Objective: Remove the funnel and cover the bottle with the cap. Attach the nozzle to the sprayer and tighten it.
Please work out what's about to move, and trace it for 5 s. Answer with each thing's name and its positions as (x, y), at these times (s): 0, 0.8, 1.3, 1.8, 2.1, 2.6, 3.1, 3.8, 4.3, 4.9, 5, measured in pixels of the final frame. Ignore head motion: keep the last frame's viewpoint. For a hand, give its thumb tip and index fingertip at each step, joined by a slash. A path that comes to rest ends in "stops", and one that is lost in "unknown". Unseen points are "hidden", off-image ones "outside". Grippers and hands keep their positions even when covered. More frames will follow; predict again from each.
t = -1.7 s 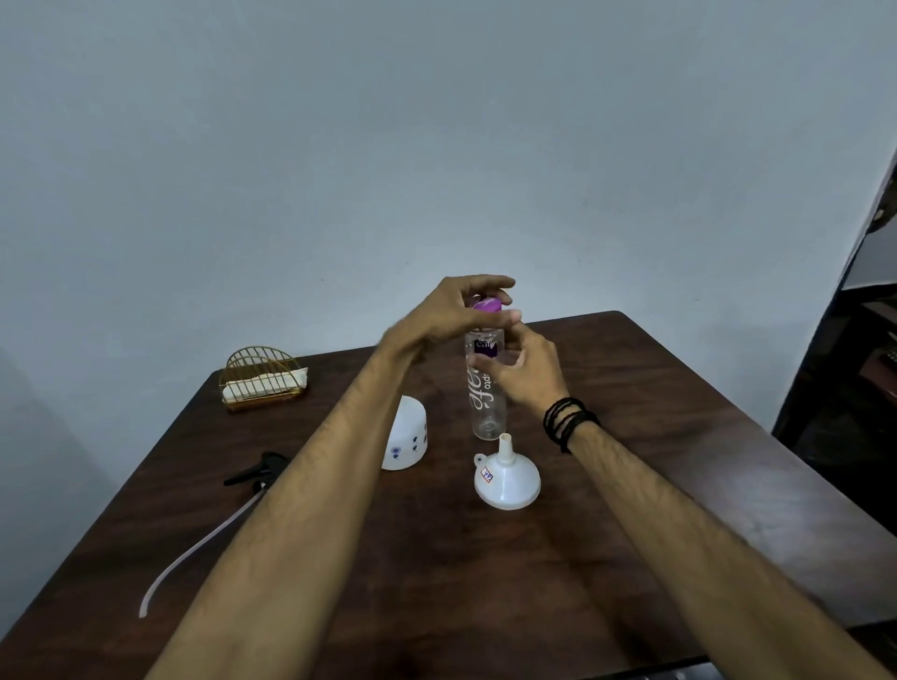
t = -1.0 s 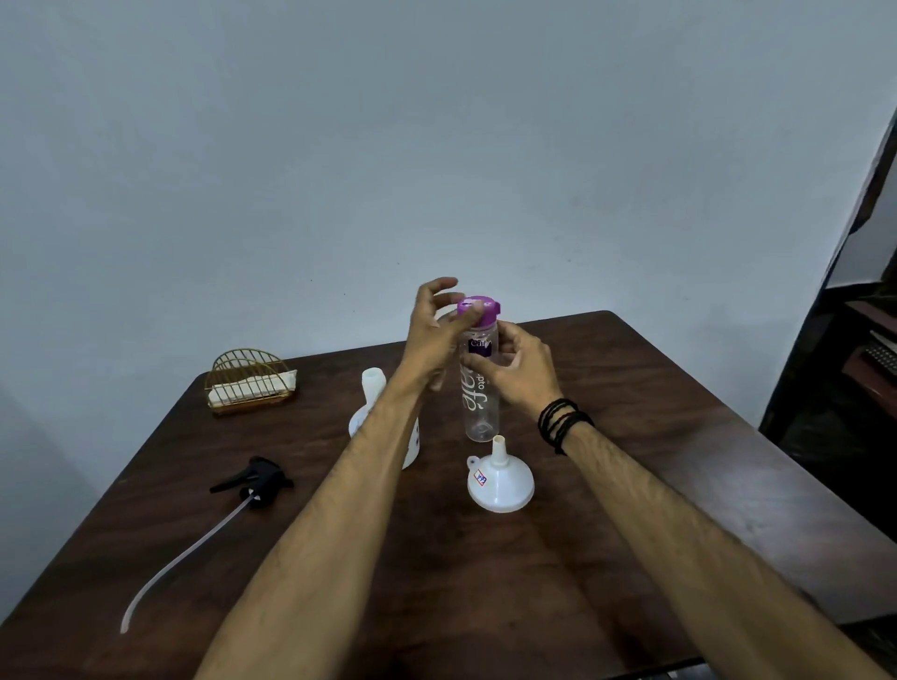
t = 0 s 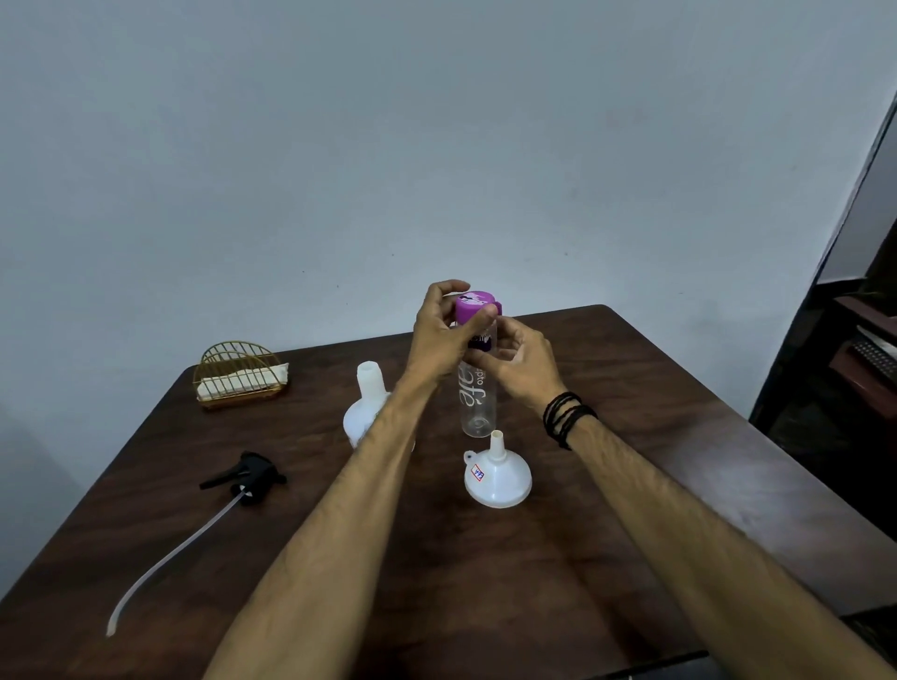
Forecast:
clear water bottle with white lettering: (478, 380) (476, 377) (489, 352) (505, 303) stops
purple bottle cap: (475, 304) (474, 307) (489, 289) (505, 248) stops
white plastic funnel: (498, 474) (502, 463) (563, 387) (563, 331) (560, 321) stops
black spray nozzle with tube: (249, 477) (249, 477) (249, 477) (249, 477) (249, 477) (249, 477) (249, 477) (249, 477) (257, 466) (271, 261) (274, 234)
left hand: (492, 310)/(465, 290) (498, 383)/(469, 349) (513, 395)/(485, 374) (523, 338)/(493, 331) (525, 332)/(495, 327) (519, 343)/(475, 333) (517, 382)/(481, 365) (406, 466)/(402, 464) (272, 479)/(237, 471) (270, 282)/(282, 281) (270, 260)/(284, 257)
right hand: (462, 351)/(473, 325) (486, 470)/(498, 450) (550, 390)/(560, 378) (552, 331)/(564, 329) (550, 321)/(562, 319) (542, 334)/(592, 315) (542, 369)/(577, 355) (442, 401)/(450, 398) (363, 419)/(390, 396) (372, 399)/(392, 364) (358, 376)/(372, 352)

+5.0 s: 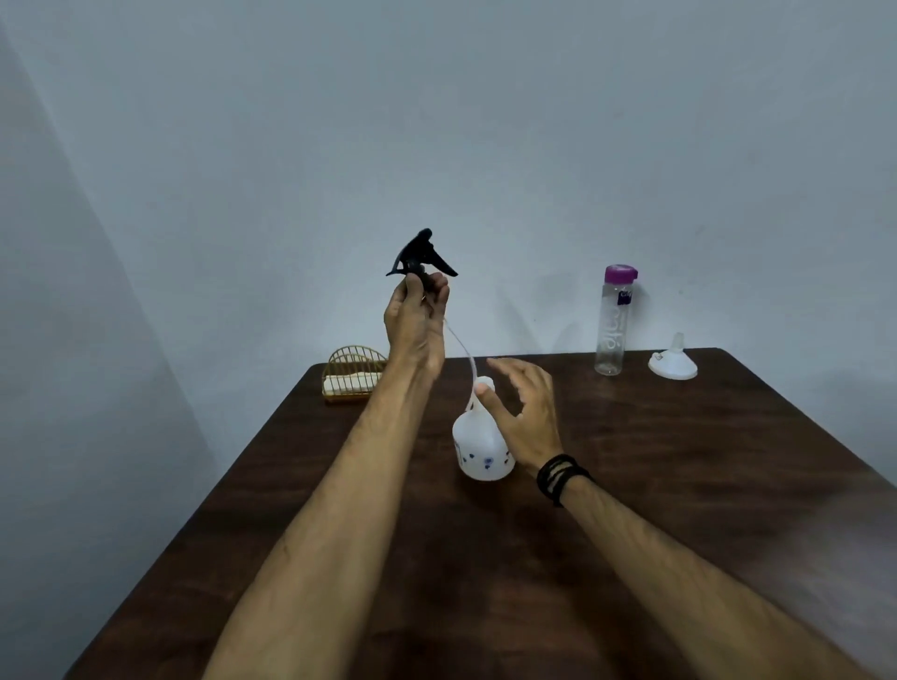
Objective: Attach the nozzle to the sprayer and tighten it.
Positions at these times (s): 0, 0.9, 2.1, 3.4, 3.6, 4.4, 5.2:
white spray bottle body: (482, 440) (482, 440) (483, 444) (483, 442) (482, 442) (485, 442) (497, 452)
black spray nozzle with tube: (421, 255) (438, 250) (489, 356) (495, 366) (491, 369) (491, 371) (501, 368)
left hand: (416, 277)/(429, 275) (436, 274)/(447, 273) (493, 381)/(490, 366) (488, 383)/(486, 373) (486, 383)/(488, 369) (487, 385)/(493, 378) (517, 395)/(491, 395)
right hand: (479, 386)/(489, 366) (485, 368)/(485, 368) (485, 393)/(478, 398) (474, 404)/(475, 401) (473, 407)/(479, 404) (475, 407)/(475, 398) (484, 429)/(492, 415)

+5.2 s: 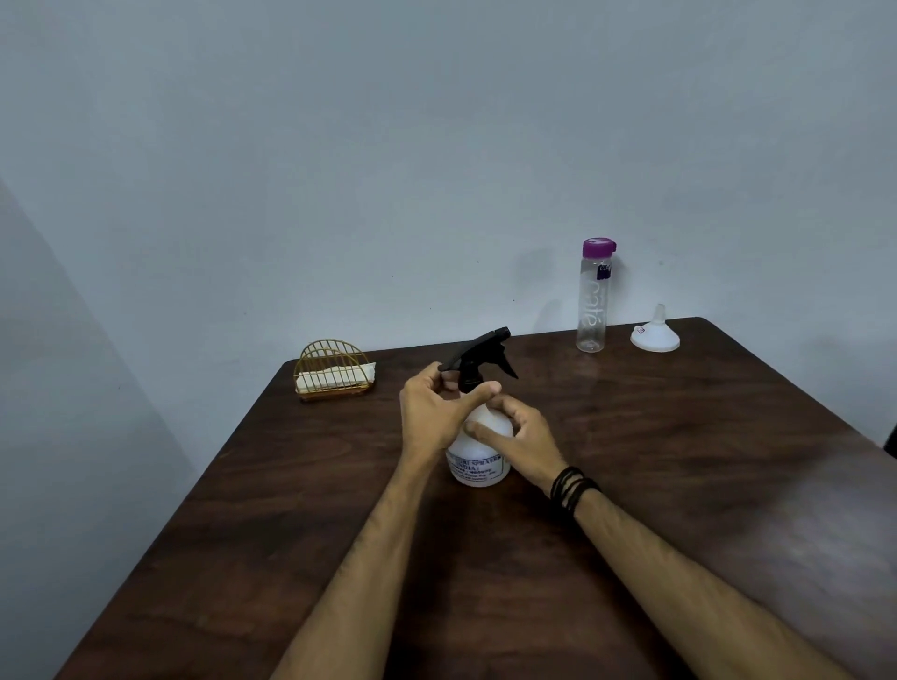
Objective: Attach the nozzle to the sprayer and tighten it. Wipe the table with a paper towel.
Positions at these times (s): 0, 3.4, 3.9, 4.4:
white spray bottle body: (479, 446) (707, 519) (722, 518) (602, 489)
black spray nozzle with tube: (479, 356) (614, 425) (626, 420) (549, 386)
right hand: (464, 422)/(473, 406) (590, 448)/(600, 464) (599, 442)/(612, 457) (520, 400)/(517, 411)

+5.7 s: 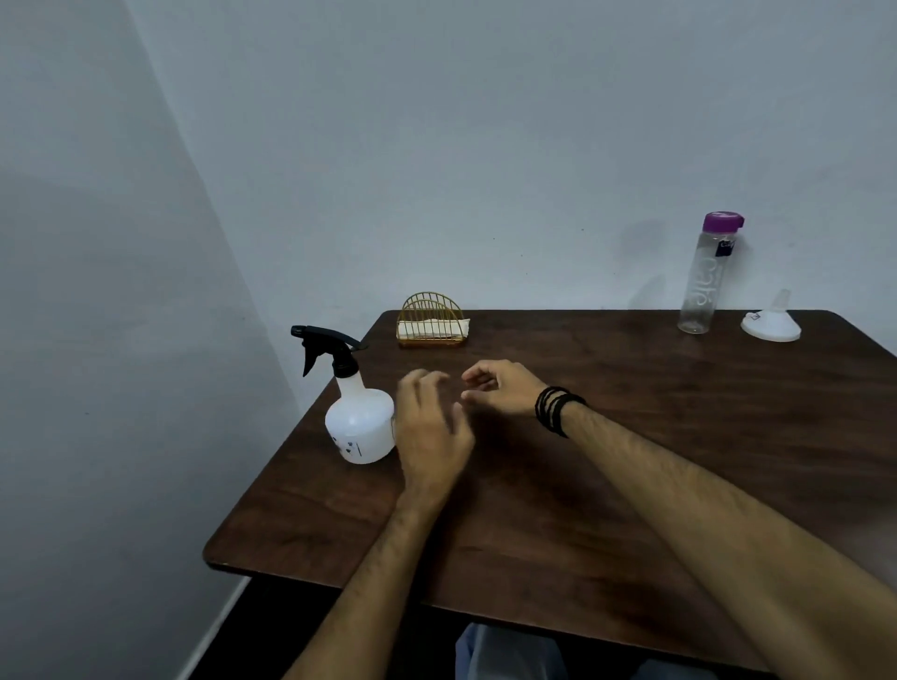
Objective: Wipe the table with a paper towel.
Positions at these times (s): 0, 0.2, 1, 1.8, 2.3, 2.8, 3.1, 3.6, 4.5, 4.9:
white paper towel: hidden hidden (439, 325) (470, 297) (551, 348) (569, 378) (574, 383) (604, 397) (632, 391) (652, 438)
left hand: (459, 405)/(438, 371) (480, 396)/(451, 359) (475, 368)/(449, 351) (475, 367)/(450, 352) (498, 350)/(492, 354) (555, 364)/(573, 367) (556, 378)/(571, 375) (599, 388)/(605, 379) (592, 377)/(571, 364) (530, 393)/(511, 366)
right hand: (461, 398)/(464, 382) (482, 379)/(484, 362) (460, 324)/(461, 321) (478, 289)/(484, 282) (525, 299)/(532, 298) (559, 323)/(564, 330) (581, 354)/(582, 340) (609, 375)/(605, 359) (635, 370)/(639, 352) (643, 399)/(634, 388)

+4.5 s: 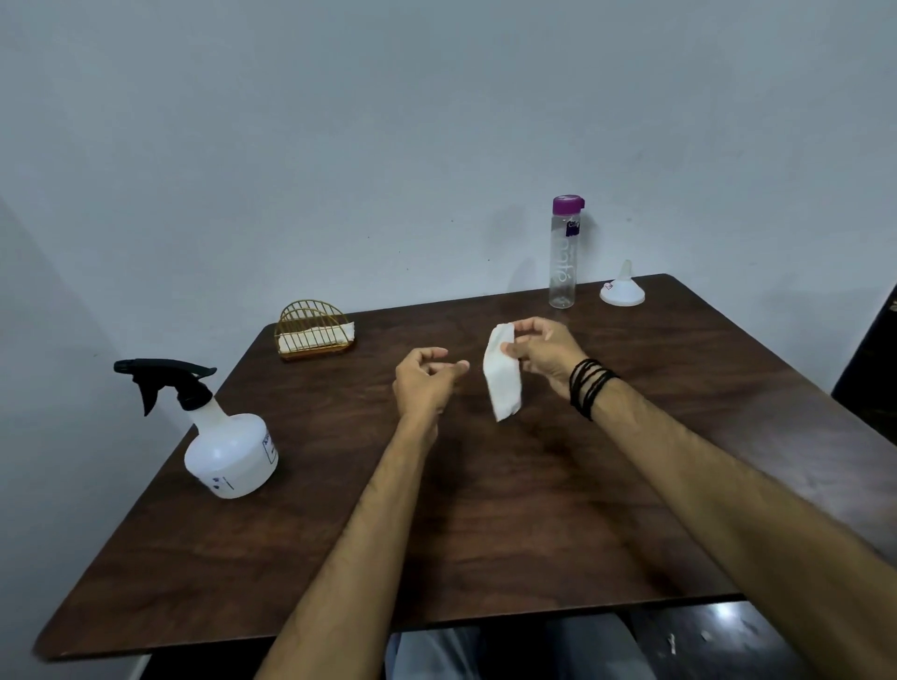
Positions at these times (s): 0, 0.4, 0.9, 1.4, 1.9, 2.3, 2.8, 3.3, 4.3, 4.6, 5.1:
white paper towel: (502, 372) (525, 413) (481, 397) (470, 401) (440, 396) (392, 389) (407, 380) (482, 382) (507, 409) (494, 423) (440, 432)
left hand: (465, 365)/(445, 354) (413, 389)/(393, 365) (405, 396)/(381, 378) (397, 397)/(381, 376) (392, 396)/(381, 376) (379, 397)/(367, 376) stops
right hand: (501, 352)/(504, 334) (512, 378)/(505, 368) (498, 403)/(479, 401) (462, 385)/(446, 388) (431, 399)/(434, 397) (399, 384)/(386, 382) (412, 376)/(400, 376) (499, 381)/(478, 382) (506, 412)/(501, 406) (497, 421)/(488, 420) (442, 430)/(436, 429)

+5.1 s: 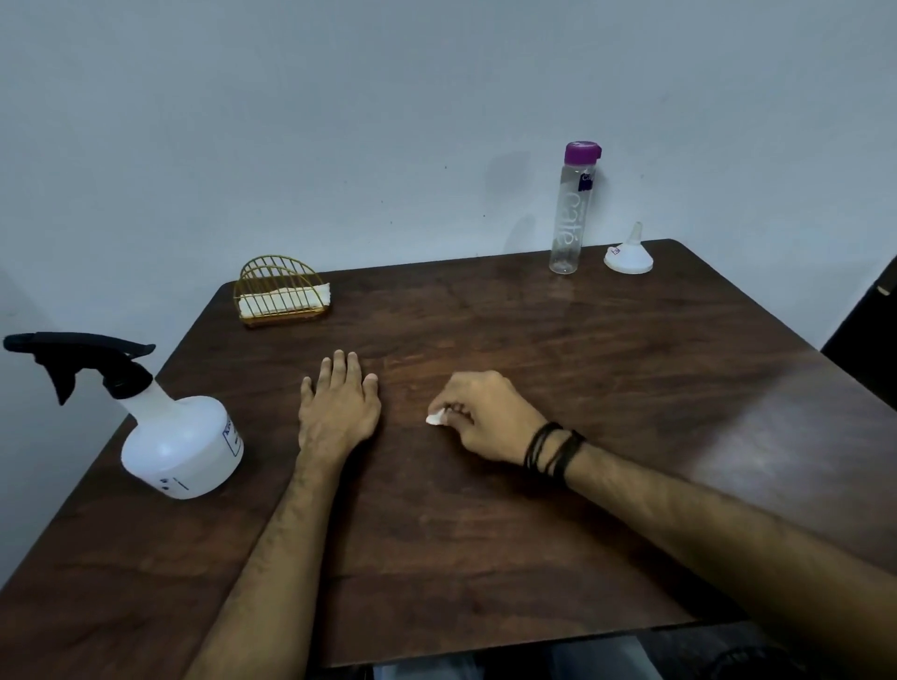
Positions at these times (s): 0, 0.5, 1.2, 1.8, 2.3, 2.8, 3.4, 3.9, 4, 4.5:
white paper towel: (437, 418) (400, 363) (390, 363) (488, 392) (552, 377) (543, 419) (535, 423) (563, 440) (564, 436) (557, 425)
left hand: (369, 374)/(347, 352) (368, 375)/(349, 351) (366, 376)/(349, 350) (409, 378)/(372, 356) (428, 380)/(394, 355) stops
right hand: (440, 416)/(433, 414) (400, 361)/(394, 359) (391, 361)/(385, 362) (490, 389)/(483, 389) (552, 378)/(545, 373) (537, 406)/(536, 399) (545, 425)/(531, 423) (585, 436)/(557, 433) (572, 436)/(554, 433) (544, 428)/(547, 419)

